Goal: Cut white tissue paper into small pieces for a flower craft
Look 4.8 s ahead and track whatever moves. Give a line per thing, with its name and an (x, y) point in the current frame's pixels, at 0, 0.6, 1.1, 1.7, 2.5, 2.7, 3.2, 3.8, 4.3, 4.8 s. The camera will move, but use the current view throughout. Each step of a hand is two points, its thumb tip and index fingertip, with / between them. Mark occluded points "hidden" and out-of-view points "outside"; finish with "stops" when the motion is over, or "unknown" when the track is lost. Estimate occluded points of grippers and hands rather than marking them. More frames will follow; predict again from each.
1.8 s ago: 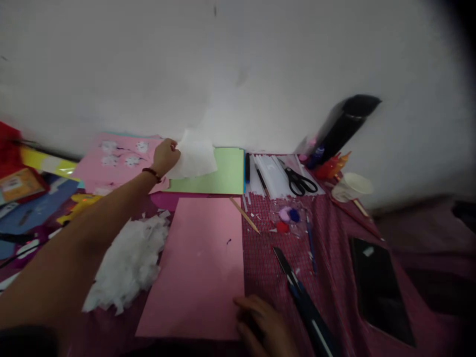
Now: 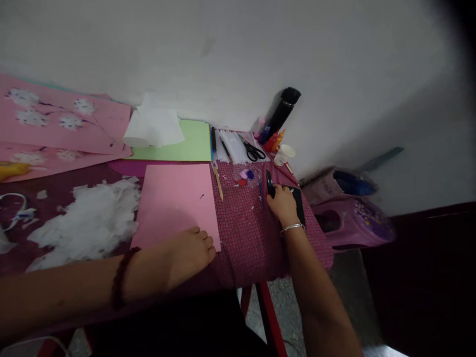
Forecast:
black and blue utility knife: (271, 186) (270, 180) (272, 179) (270, 179) (267, 178) (267, 178) (267, 178) (272, 189) (251, 206) (247, 225)
left hand: (199, 254)/(206, 256) (183, 266)/(197, 262) (185, 274)/(190, 271) (185, 265)/(188, 262) (178, 258)/(189, 249) (179, 254)/(189, 248) (178, 252)/(189, 246) (178, 249)/(187, 248) stops
right hand: (271, 194)/(275, 187) (260, 193)/(266, 188) (266, 191)/(268, 185) unknown

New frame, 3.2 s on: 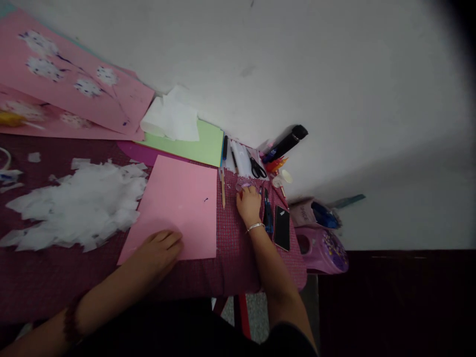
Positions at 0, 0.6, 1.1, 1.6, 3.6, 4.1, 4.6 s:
black and blue utility knife: (269, 214) (267, 207) (251, 219) (245, 233) stops
left hand: (172, 251)/(183, 247) (174, 248)/(181, 248) (174, 247)/(181, 246) (176, 247)/(181, 247) (164, 247)/(173, 240) unknown
right hand: (240, 193)/(241, 192) (266, 217)/(272, 213) (249, 236)/(252, 223) (290, 215)/(293, 212) (284, 174)/(288, 171) (285, 174)/(290, 170) (280, 173)/(285, 169)

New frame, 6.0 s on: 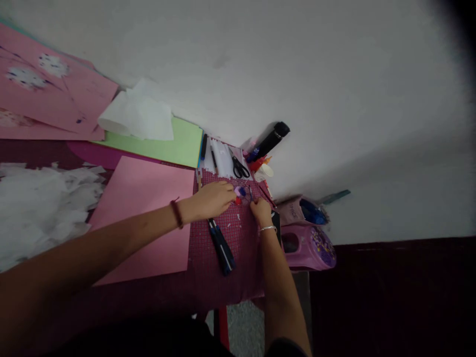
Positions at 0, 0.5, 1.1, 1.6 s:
small clear paint palette: (240, 193) (240, 193) (253, 194) (249, 194)
left hand: (231, 202)/(231, 206) (227, 197)/(227, 200) (244, 207)/(245, 209) (223, 271)/(220, 275)

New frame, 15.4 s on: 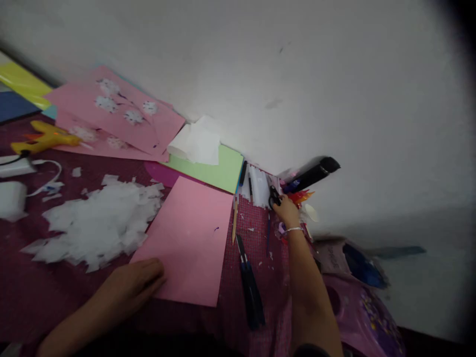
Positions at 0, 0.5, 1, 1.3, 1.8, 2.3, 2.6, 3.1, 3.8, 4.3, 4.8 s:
black and blue utility knife: (250, 285) (250, 285) (250, 285) (250, 285) (246, 267) (252, 269) (252, 266) (253, 265) (252, 262) (249, 250) (249, 248)
wooden stick: (235, 222) (235, 222) (235, 222) (235, 222) (235, 222) (235, 222) (235, 222) (242, 231) (244, 229) stops
left hand: (164, 276)/(152, 290) (164, 275)/(155, 289) (166, 284)/(155, 293) (132, 344)/(132, 336) (170, 316)/(184, 300) (213, 240)/(216, 236) (239, 230)/(237, 235) (241, 228)/(239, 226) (236, 220)/(234, 213) (251, 201)/(253, 201) (243, 187)/(246, 182)
right hand: (273, 201)/(278, 197) (255, 193)/(258, 189) (237, 196)/(239, 195) (245, 261)/(246, 250) (245, 281)/(248, 264) (251, 287)/(254, 270) (251, 283)/(253, 265) (251, 281)/(255, 264) (253, 276)/(252, 259) (251, 262)/(250, 247) (251, 263)/(249, 246)

